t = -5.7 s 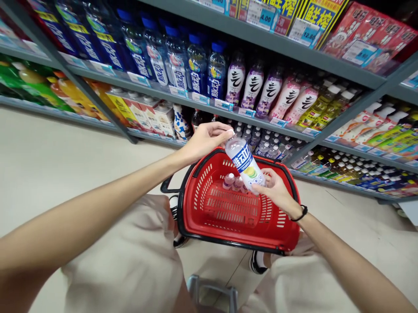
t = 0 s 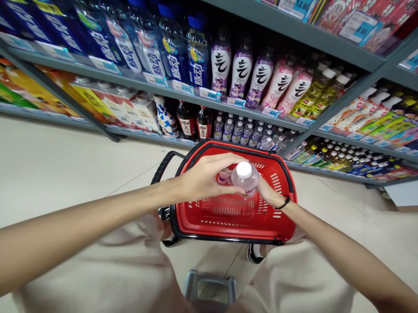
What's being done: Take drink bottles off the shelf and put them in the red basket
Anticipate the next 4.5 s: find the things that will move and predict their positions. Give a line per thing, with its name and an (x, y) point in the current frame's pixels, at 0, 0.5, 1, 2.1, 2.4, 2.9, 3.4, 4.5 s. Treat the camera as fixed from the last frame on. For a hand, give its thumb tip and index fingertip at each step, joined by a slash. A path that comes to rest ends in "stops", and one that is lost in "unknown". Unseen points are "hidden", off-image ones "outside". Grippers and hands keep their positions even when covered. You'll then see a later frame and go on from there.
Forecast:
clear drink bottle with white cap and blue-white label: (245, 179) (244, 181) (244, 180) (232, 166) (230, 161) (234, 156) (232, 152) (227, 154)
left hand: (243, 196)/(250, 169) (242, 197)/(248, 171) (244, 191)/(245, 166) (231, 148)/(223, 142) (225, 141)/(220, 137) (222, 139)/(219, 139) (223, 141)/(215, 130) (220, 131)/(217, 133)
right hand: (245, 172)/(247, 183) (245, 173)/(246, 182) (245, 172)/(243, 180) (240, 175)/(232, 183) (234, 190)/(238, 171) (240, 184)/(252, 162) (245, 178)/(245, 169) (245, 182)/(240, 176)

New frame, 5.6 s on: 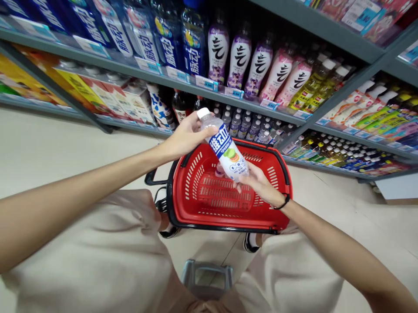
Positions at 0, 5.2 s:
clear drink bottle with white cap and blue-white label: (224, 146) (249, 167)

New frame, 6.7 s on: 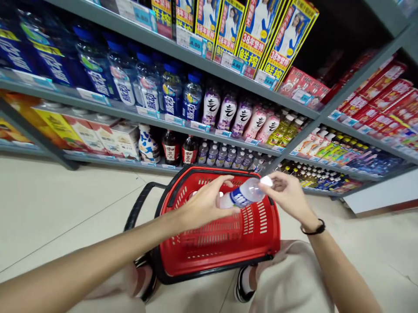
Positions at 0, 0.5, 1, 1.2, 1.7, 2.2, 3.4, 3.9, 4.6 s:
clear drink bottle with white cap and blue-white label: (244, 193) (233, 196) (226, 188) (223, 191) (227, 200) (227, 197) (226, 199) (226, 197) (221, 189)
left hand: (238, 211)/(235, 183) (239, 208)/(233, 194) (232, 198)/(227, 182) (228, 202)/(225, 183) (231, 217)/(227, 194) (232, 211)/(229, 192) (230, 210)/(227, 196) (232, 209)/(230, 191) (225, 190)/(218, 176)
right hand: (258, 186)/(263, 186) (251, 184)/(240, 191) (235, 189)/(222, 212) (233, 192)/(220, 210) (234, 195)/(223, 212) (233, 196)/(220, 218) (232, 198)/(221, 218) (234, 202)/(222, 214) (241, 198)/(226, 205)

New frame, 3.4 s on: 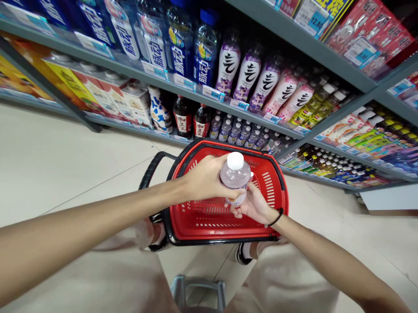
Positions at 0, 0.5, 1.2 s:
clear drink bottle with white cap and blue-white label: (236, 178) (236, 177) (231, 167)
left hand: (240, 191)/(237, 175) (243, 190)/(241, 170) (236, 169)/(229, 153)
right hand: (242, 179)/(228, 196) (244, 182)/(230, 193) (251, 179)/(235, 184)

